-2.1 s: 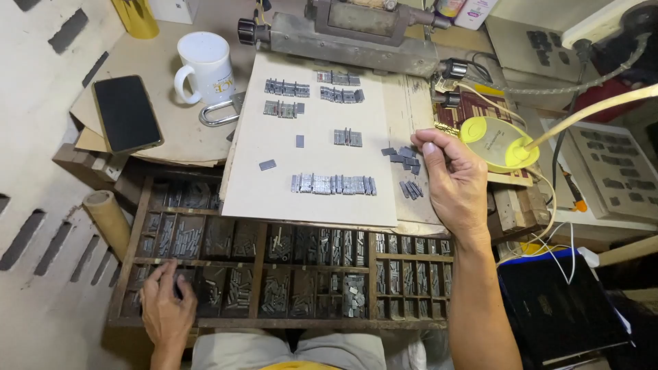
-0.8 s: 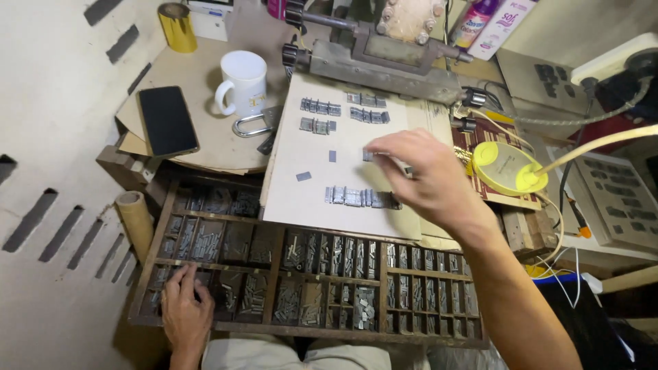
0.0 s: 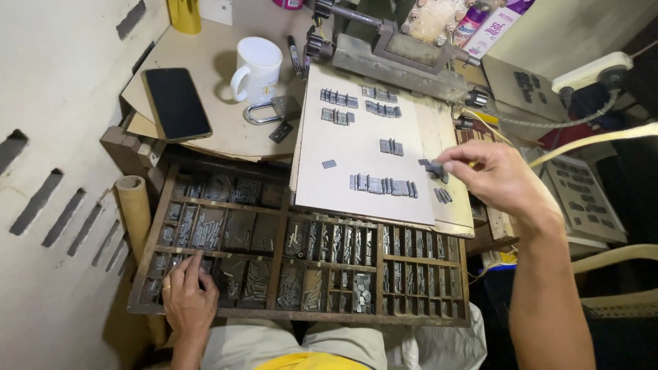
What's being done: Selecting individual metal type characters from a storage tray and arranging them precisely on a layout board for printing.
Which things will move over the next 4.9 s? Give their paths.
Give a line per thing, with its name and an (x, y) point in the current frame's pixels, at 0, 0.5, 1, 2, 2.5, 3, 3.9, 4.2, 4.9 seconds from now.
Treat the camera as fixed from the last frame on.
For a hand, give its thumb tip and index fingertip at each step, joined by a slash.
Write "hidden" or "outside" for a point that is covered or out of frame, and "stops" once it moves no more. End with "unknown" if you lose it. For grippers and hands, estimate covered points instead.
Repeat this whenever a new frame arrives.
flat gray metal spacer: (329, 163) (320, 156) (443, 168) hidden hidden hidden hidden hidden hidden
metal type row with red mark: (334, 116) (334, 116) (334, 116) (334, 116) (334, 116) (334, 116) (334, 156) stops
right hand: (444, 165)/(433, 163) (330, 162)/(323, 160) (450, 171)/(441, 168) (447, 155)/(437, 151) (452, 156)/(441, 153) (386, 131)/(369, 113) (379, 169)/(347, 159) (398, 156)/(377, 139) (467, 301)/(476, 297)

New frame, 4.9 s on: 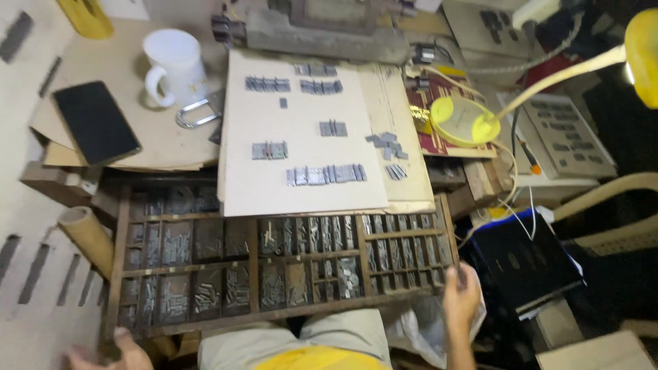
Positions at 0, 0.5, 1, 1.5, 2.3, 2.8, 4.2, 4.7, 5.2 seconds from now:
dark wooden type tray: (286, 252) (285, 243) (172, 204) hidden hidden hidden hidden hidden hidden
short metal type row: (332, 128) (332, 128) (332, 128) (332, 128) (332, 128) (332, 128) (332, 128) (333, 134) (293, 134)
left hand: (116, 328)/(78, 339) (103, 324)/(114, 319) (126, 224)/(136, 219) (157, 210)/(155, 210) (211, 165)/(198, 181) (181, 159)/(176, 164) (179, 316)/(171, 339) (201, 323)/(200, 329) (212, 329)/(231, 332)
right hand: (455, 269)/(465, 263) (435, 268)/(428, 262) (420, 221)/(418, 215) (423, 218)/(421, 215) (436, 197)/(433, 196) (415, 178)/(413, 180) (457, 294)/(451, 311) (340, 155)/(332, 134) (286, 142)/(290, 143)

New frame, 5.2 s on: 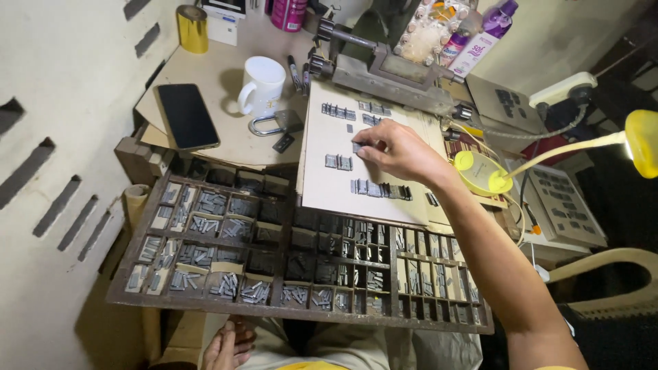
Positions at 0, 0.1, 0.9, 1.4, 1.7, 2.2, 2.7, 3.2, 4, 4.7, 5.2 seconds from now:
small gray metal spacer: (350, 128) (350, 128) (350, 128) (350, 128) (353, 131) (362, 146) (347, 153) hidden hidden hidden hidden
metal type row with red mark: (338, 162) (338, 162) (338, 162) (338, 162) (338, 162) (338, 162) (338, 162) (338, 162) (338, 162) (339, 163) (336, 148)
short metal type row: (361, 148) (348, 143) (366, 155) (380, 165) (380, 165) (380, 165) (380, 165) (380, 165) (370, 164) (363, 165) (354, 153)
left hand: (229, 320)/(244, 327) (229, 321)/(243, 328) (243, 323)/(249, 329) (249, 327)/(256, 327) (276, 341)/(272, 333) (296, 246)/(296, 228) (313, 174)/(319, 163) (310, 174)/(324, 162) (311, 173)/(325, 159) (334, 168)/(342, 145) (327, 150)/(336, 129)
right hand: (358, 152)/(358, 155) (345, 149)/(346, 155) (335, 147)/(332, 139) (367, 148)/(364, 156) (356, 139)/(354, 139) (365, 154)/(364, 159) (352, 160)/(348, 161) (403, 147)/(394, 144) (369, 168)/(363, 157) (371, 176)/(358, 141) (364, 159)/(353, 129)

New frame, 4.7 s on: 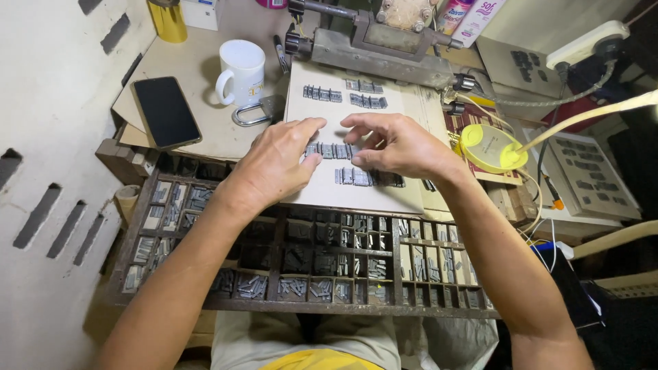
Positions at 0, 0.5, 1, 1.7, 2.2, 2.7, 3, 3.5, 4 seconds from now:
metal type row with red mark: (320, 151) (312, 136) (319, 136) stops
short metal type row: (347, 151) (337, 139) stops
curved medium metal type row: (368, 101) (368, 101) (368, 101) (369, 101) (367, 102) (385, 134) (386, 149) (381, 148) (381, 148)
left hand: (315, 157)/(324, 131) (304, 138)/(313, 115) (294, 102)/(305, 84) (341, 105)/(342, 116) (344, 101)/(338, 118) (360, 139)/(350, 147) (358, 159)/(352, 168) (325, 174)/(335, 161) (331, 183)/(341, 170)
right hand: (355, 163)/(340, 125) (347, 145)/(333, 113) (397, 107)/(390, 97) (396, 113)/(386, 93) (392, 109)/(382, 92) (414, 139)/(402, 125) (420, 153)/(404, 139) (431, 174)/(419, 157) (394, 186)/(379, 161)

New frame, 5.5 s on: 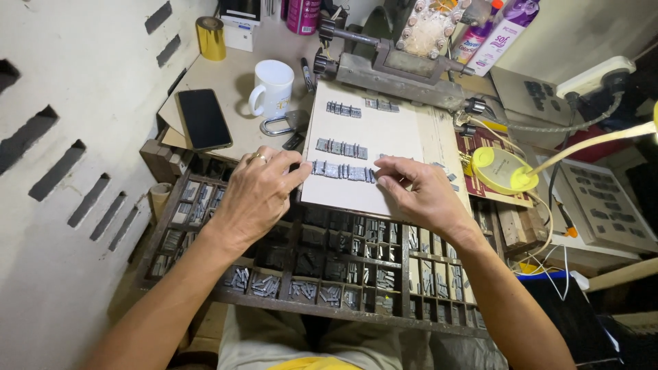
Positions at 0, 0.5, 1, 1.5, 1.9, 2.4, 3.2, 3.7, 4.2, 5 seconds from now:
metal type row with red mark: (330, 146) (332, 146) (334, 129) stops
short metal type row: (357, 151) (357, 152) (355, 133) stops
curved medium metal type row: (389, 157) (389, 157) (389, 157) (389, 157) (389, 157) (389, 157) (389, 157) (389, 157) (393, 163) (382, 192)
long metal type row: (343, 172) (345, 173) (345, 173) (345, 173) (341, 162) (344, 147) stops
left hand: (281, 180)/(305, 171) (286, 150)/(312, 149) (293, 143)/(319, 137) (310, 169)/(311, 160) (316, 165)/(313, 156) (318, 146)/(318, 137) (318, 157)/(313, 138) (319, 158)/(315, 137) (332, 163)/(332, 133) (368, 199)/(381, 167)
right hand: (389, 179)/(376, 165) (378, 161)/(372, 153) (367, 144)/(361, 138) (403, 179)/(394, 173) (372, 172)/(366, 168) (372, 159)/(369, 153) (421, 174)/(414, 149) (418, 174)/(411, 147) (386, 164)/(378, 151) (403, 209)/(393, 164)

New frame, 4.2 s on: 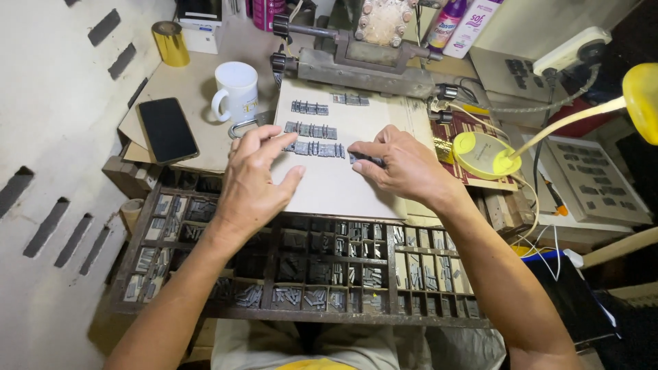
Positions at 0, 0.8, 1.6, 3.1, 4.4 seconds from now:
curved medium metal type row: (366, 159) (354, 192) (352, 190) hidden (358, 191)
left hand: (298, 166)/(296, 134) (337, 201)/(349, 165) (350, 193)/(361, 164) (393, 161)/(410, 150) (340, 173)/(358, 153)
right hand: (357, 162)/(348, 148) (374, 208)/(361, 162) (372, 198)/(365, 166) (433, 169)/(424, 162) (423, 190)/(413, 183)

